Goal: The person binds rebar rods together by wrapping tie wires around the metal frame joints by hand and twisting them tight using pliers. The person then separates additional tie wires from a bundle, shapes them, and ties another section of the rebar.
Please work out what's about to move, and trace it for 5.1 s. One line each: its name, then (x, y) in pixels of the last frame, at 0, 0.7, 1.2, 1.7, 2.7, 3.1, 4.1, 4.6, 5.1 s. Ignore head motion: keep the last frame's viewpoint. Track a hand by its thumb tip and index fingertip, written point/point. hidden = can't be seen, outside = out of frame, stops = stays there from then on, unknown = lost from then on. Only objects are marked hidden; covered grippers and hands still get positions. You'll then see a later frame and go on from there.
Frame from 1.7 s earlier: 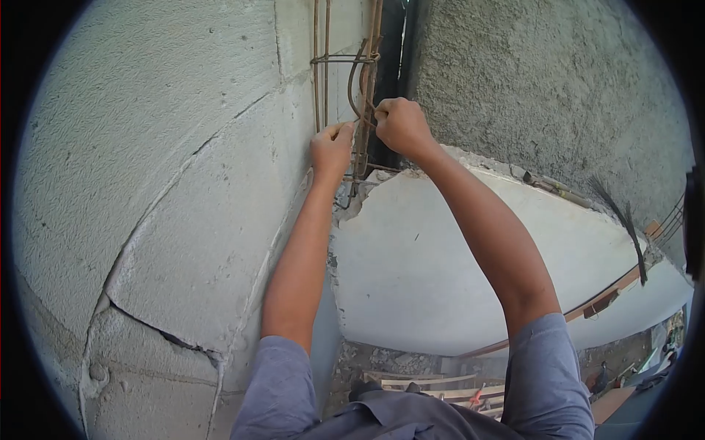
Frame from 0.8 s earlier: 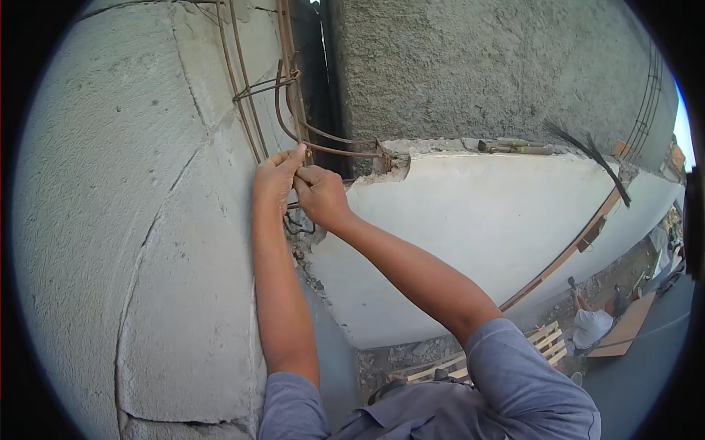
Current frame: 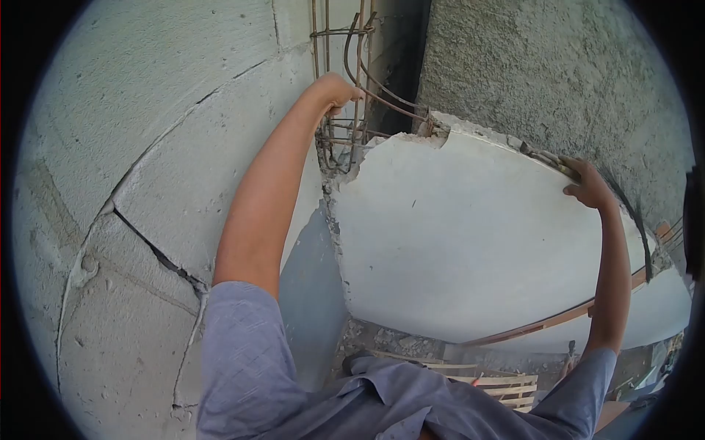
pliers with yellow-green bands: (553, 162) (402, 194) (359, 159) (356, 148) (348, 139) (354, 134) (342, 141) (358, 134) (353, 137)
thin tie wire: (359, 99) (351, 90) (350, 99) (355, 93) (360, 90) (365, 87) (370, 85) (382, 82) (379, 85)
left hand: (360, 97)/(348, 101) (342, 95)/(340, 94) (340, 102)/(342, 98) (343, 105)/(342, 101) (362, 133)/(347, 142) (371, 129)/(359, 146) (359, 127)/(353, 140) (369, 110)/(374, 124) (371, 118)/(355, 133)
right hand: (571, 192)/(564, 159) (407, 221)/(399, 201) (346, 176)/(358, 150) (340, 160)/(361, 134) (323, 176)/(328, 169) (330, 166)/(329, 167) (324, 167)/(321, 171) (362, 149)/(335, 158) (342, 165)/(325, 162)

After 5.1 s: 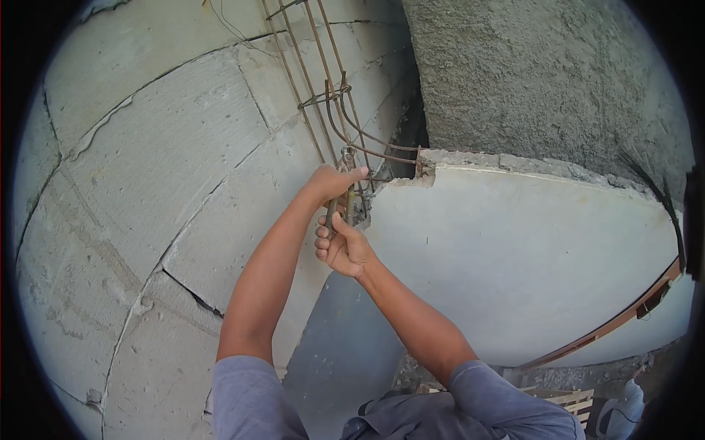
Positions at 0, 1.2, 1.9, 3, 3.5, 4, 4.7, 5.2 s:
pliers with yellow-green bands: (344, 195) (447, 267) (545, 169) (563, 173) stops
bundle of black tie wires: (665, 202) (665, 202) (665, 202) (672, 218) (666, 217) (667, 215) (672, 223) (671, 218)
left hand: (359, 173)/(352, 188) (424, 274)/(432, 259) (432, 328)/(435, 326) (674, 246)/(668, 267) (679, 241)/(682, 250) (675, 240)/(679, 246) (681, 239)/(682, 258) (679, 240)/(681, 251)
right hand: (336, 222)/(323, 220) (450, 289)/(446, 274) (567, 203)/(558, 169) (683, 258)/(682, 264) unknown

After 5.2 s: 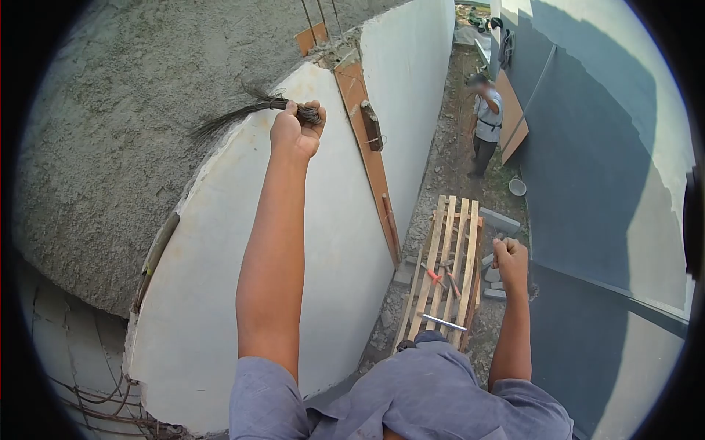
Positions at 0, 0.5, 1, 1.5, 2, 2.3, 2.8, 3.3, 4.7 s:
thin tie wire: (497, 233) (475, 250) (403, 296) (364, 352) (361, 357) (359, 360) (349, 357) (375, 305) (332, 365)
left hand: (286, 105)/(300, 103) (276, 113)/(303, 125) (392, 316)/(397, 313) (358, 356)/(363, 358) (357, 362)/(360, 362) (343, 371)/(346, 371) (339, 369)/(342, 367) (343, 357)/(345, 351) (318, 363)/(324, 359)
right hand: (497, 240)/(499, 258) (476, 254)/(481, 268) (411, 287)/(426, 297) (367, 351)/(366, 344) (372, 358)/(370, 357) (379, 353)/(376, 352) (364, 354)/(361, 352) (402, 248)/(399, 248) (337, 368)/(335, 365)

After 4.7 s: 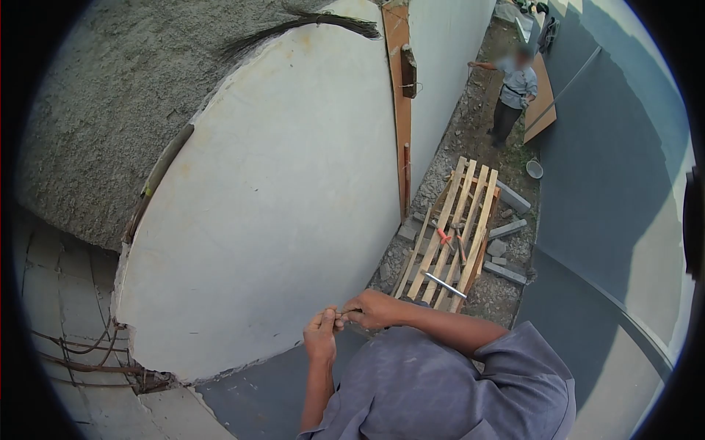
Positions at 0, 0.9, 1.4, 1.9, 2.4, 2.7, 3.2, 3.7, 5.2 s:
thin tie wire: (343, 313) (356, 243) (321, 308) (316, 306) (313, 303) (315, 303) (332, 304) (337, 307) (399, 273)
left hand: (328, 310)/(334, 306) (333, 300)/(339, 294) (307, 300)/(313, 296) (321, 308)/(325, 302) (316, 306)/(321, 304) (317, 305)/(322, 306) (327, 310)/(330, 308) (338, 311)/(346, 311) (333, 339)/(344, 350)
right hand: (349, 318)/(347, 314) (366, 249)/(367, 248) (338, 304)/(329, 289) (329, 310)/(314, 297) (326, 305)/(312, 296) (327, 307)/(316, 299) (340, 299)/(338, 293) (351, 265)/(343, 265) (459, 195)/(452, 192)

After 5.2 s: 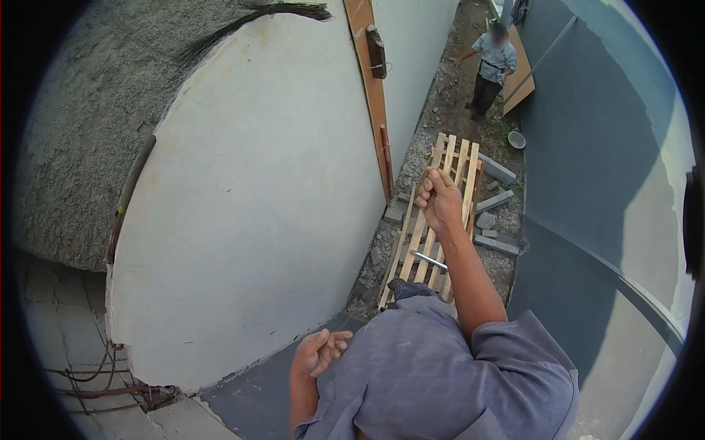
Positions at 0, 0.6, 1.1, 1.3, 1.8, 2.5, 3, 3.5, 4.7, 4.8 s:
thin tie wire: (380, 258) (397, 257) (403, 258) (412, 252) (433, 201) (437, 211) (439, 212) (434, 211) (411, 216) (397, 224)
left hand: (323, 332)/(335, 343) (346, 338)/(350, 335) (375, 317)/(376, 310) (385, 304)/(388, 300) (274, 431)/(308, 411) unknown
right hand: (435, 171)/(428, 169) (441, 180)/(433, 179) (438, 199)/(427, 197) (447, 195)/(436, 193) (439, 202)/(433, 198) (442, 213)/(436, 209) (444, 214)/(439, 210) (437, 213)/(431, 209) (416, 219)/(410, 214) (403, 226)/(396, 221)

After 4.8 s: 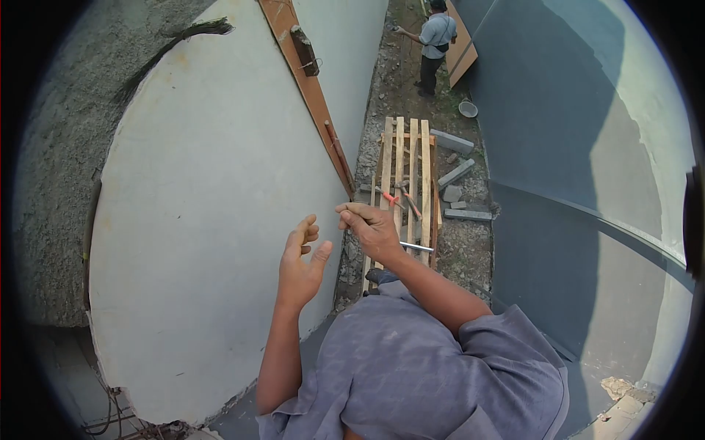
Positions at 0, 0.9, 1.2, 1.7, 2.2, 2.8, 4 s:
thin tie wire: (338, 212) (342, 262) (303, 302) (285, 328) (313, 288) (296, 307) (292, 296)
left hand: (323, 239)/(310, 220) (303, 323)/(309, 323) (270, 321)/(274, 317) (242, 325)/(250, 319) (233, 335)/(237, 330) (272, 285)/(279, 282) (282, 288)/(291, 290)
right hand: (344, 213)/(337, 210) (377, 177)/(370, 173) (355, 198)/(348, 196) (341, 216)/(335, 214) (365, 200)/(359, 199) (298, 270)/(294, 267) (296, 296)/(286, 287)

